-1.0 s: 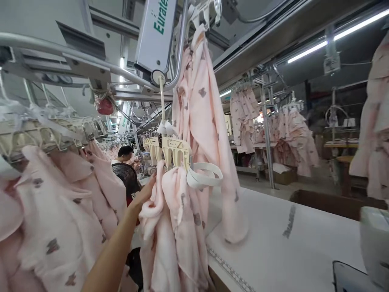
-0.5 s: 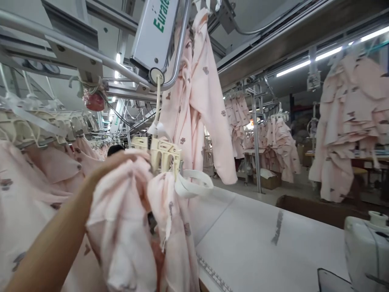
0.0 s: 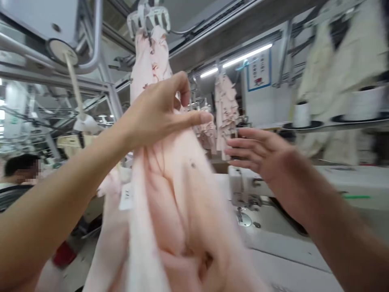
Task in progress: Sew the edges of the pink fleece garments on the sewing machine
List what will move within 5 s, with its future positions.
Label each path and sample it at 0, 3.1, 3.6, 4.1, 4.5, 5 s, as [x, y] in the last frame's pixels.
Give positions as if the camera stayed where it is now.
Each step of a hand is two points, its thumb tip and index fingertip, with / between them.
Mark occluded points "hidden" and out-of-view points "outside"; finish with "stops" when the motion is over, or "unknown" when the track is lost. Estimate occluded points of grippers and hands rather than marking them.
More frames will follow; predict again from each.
pink fleece garment: [179, 211] outside [247, 286] [246, 266] [249, 275] [252, 272]
left hand: [228, 116]/[193, 109] [230, 261]/[236, 266] [234, 247]/[242, 248] [242, 219]/[241, 222] [236, 214]/[240, 220] [238, 213]/[242, 218]
right hand: [269, 146]/[240, 133] [248, 264]/[252, 278] [249, 257]/[248, 269] [248, 221]/[249, 227] [251, 220]/[251, 223] [256, 220]/[255, 222]

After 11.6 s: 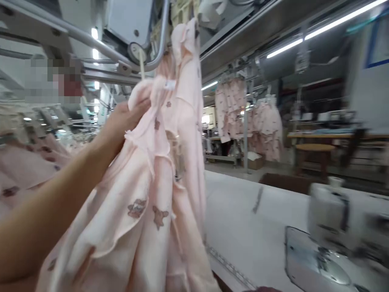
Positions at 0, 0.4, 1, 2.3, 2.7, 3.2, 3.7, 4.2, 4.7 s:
pink fleece garment: hidden [231, 213] outside outside outside outside outside outside outside

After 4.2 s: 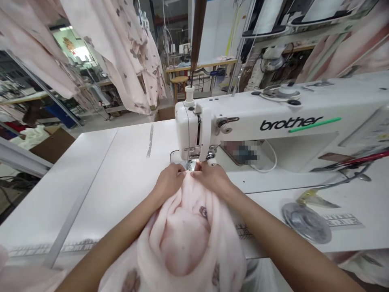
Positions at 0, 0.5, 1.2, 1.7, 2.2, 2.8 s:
pink fleece garment: [185, 239] [190, 234] [189, 223] [186, 228] [185, 228] [188, 226]
left hand: [184, 172]/[186, 175] [185, 169]/[187, 171] [183, 167]/[186, 169] [183, 164]/[185, 167] [183, 164]/[185, 164] [182, 164]/[186, 162]
right hand: [195, 172]/[196, 174] [198, 169]/[199, 169] [199, 166]/[199, 170] [198, 163]/[199, 167] stops

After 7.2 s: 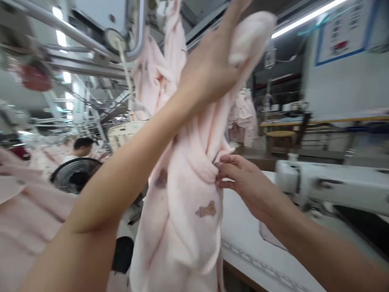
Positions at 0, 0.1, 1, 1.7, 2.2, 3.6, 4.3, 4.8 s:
pink fleece garment: [188, 182] [202, 188] outside outside outside [288, 278] [287, 273] [290, 274]
left hand: [235, 62]/[247, 9] [232, 89]/[249, 40] [356, 250]/[357, 248] [292, 256]/[303, 264] [285, 253]/[303, 267] [281, 216]/[284, 220] [282, 214]/[286, 219] [282, 213]/[285, 217]
right hand: [211, 161]/[217, 163] [218, 175]/[220, 175] outside/[385, 270] [310, 262]/[303, 263] [303, 261]/[302, 267] [300, 225]/[299, 228] [308, 227]/[305, 228] [309, 226]/[306, 228]

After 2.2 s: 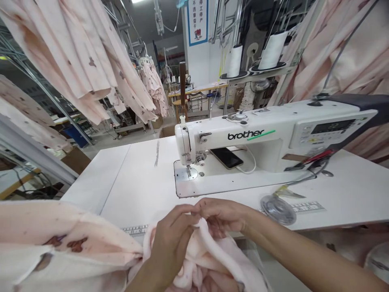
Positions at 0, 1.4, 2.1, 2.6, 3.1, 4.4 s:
pink fleece garment: [207, 264] [195, 223] [194, 218] [196, 217] [196, 225] [194, 217]
left hand: [188, 224]/[199, 225] [185, 175]/[187, 177] [185, 172]/[188, 174] [185, 171]/[187, 173] [184, 171]/[186, 173] [184, 169]/[185, 170]
right hand: [199, 219]/[199, 225] [195, 174]/[195, 177] [199, 172]/[198, 174] [199, 171]/[198, 173] [198, 170]/[198, 173] [201, 166]/[199, 172]

